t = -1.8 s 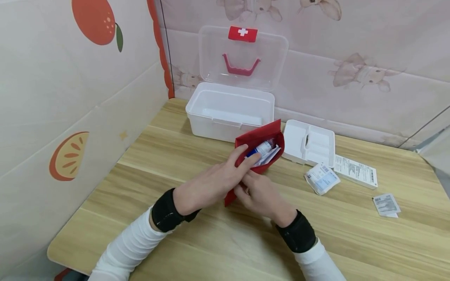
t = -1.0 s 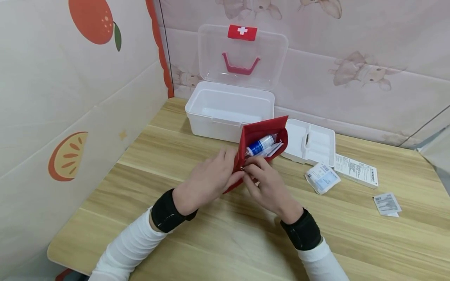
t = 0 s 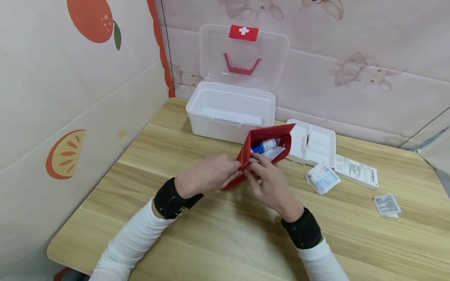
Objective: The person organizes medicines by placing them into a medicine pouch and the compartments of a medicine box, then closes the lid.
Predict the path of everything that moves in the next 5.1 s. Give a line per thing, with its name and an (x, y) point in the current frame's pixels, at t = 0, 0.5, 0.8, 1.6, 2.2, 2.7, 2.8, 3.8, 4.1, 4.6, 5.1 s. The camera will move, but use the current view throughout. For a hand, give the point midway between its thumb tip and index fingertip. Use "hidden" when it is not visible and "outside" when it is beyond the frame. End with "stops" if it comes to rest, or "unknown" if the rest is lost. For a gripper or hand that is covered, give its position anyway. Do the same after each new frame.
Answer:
red zippered medicine pouch: (260, 151) (260, 151) (259, 152) (254, 151) (254, 152) (253, 153) stops
left hand: (238, 175) (236, 176) (236, 176) (231, 173) (234, 175) (232, 177) (231, 178) (230, 179) (229, 180) (229, 180) (238, 175)
right hand: (240, 171) (248, 172) (247, 173) (240, 171) (247, 170) (248, 170) (249, 169) (253, 167) stops

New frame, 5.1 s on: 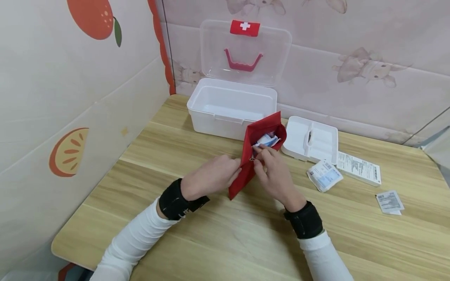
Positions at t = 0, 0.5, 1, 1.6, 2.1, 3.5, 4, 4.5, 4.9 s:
red zippered medicine pouch: (252, 153) (252, 153) (252, 153) (253, 154) (255, 156) (257, 158) stops
left hand: (239, 172) (236, 174) (235, 176) (233, 178) (233, 182) (231, 185) stops
right hand: (253, 161) (255, 158) (257, 155) (261, 153) (271, 151) (277, 151) (279, 151) (281, 151) (283, 151)

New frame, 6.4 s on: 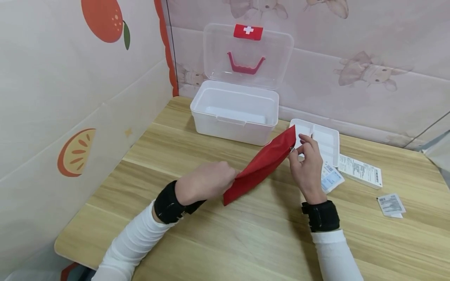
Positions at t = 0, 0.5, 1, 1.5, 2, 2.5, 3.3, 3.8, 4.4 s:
red zippered medicine pouch: (262, 165) (254, 168) (247, 155) (247, 150) (243, 157) (243, 163) stops
left hand: (230, 182) (240, 159) (237, 148) (248, 151) (254, 154) (256, 159) (255, 163) (249, 162) (241, 163)
right hand: (293, 152) (282, 155) (276, 157) (271, 163) (270, 164) (274, 162) (284, 161) (286, 155) (275, 161)

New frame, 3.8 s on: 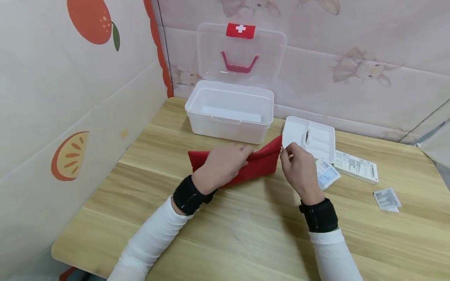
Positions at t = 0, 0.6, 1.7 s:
red zippered medicine pouch: (240, 165) (240, 163) (268, 145)
left hand: (245, 160) (236, 162) (227, 139)
right hand: (281, 152) (271, 159) (307, 147)

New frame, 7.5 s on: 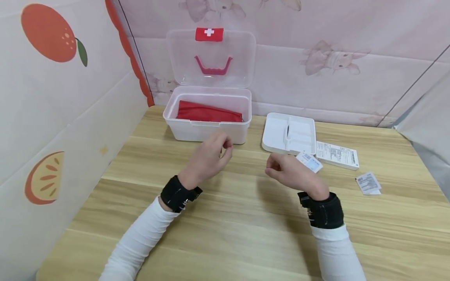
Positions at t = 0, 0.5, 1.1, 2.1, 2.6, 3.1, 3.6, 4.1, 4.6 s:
white compartment tray: (289, 133) (289, 133) (288, 134) (296, 127) (316, 103) (314, 98) (292, 138) (251, 179) (245, 180)
square white medicine packet: (309, 162) (309, 162) (309, 162) (305, 161) (313, 154) (295, 158) stops
left hand: (227, 148) (242, 167) (252, 192) (249, 193) (249, 195) (247, 195) (237, 171) (222, 161) (221, 174)
right hand: (264, 170) (282, 152) (310, 136) (317, 138) (336, 119) (330, 119) (317, 152) (282, 181) (271, 185)

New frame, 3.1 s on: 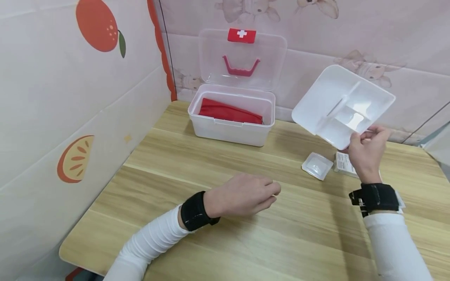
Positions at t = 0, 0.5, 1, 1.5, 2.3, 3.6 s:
white compartment tray: (343, 107) (318, 146) (273, 182) (265, 183) stops
left hand: (269, 197) (261, 173) (245, 161) (240, 173) (245, 174) (250, 179)
right hand: (358, 130) (342, 162) (302, 187) (289, 190) (343, 170) (349, 165)

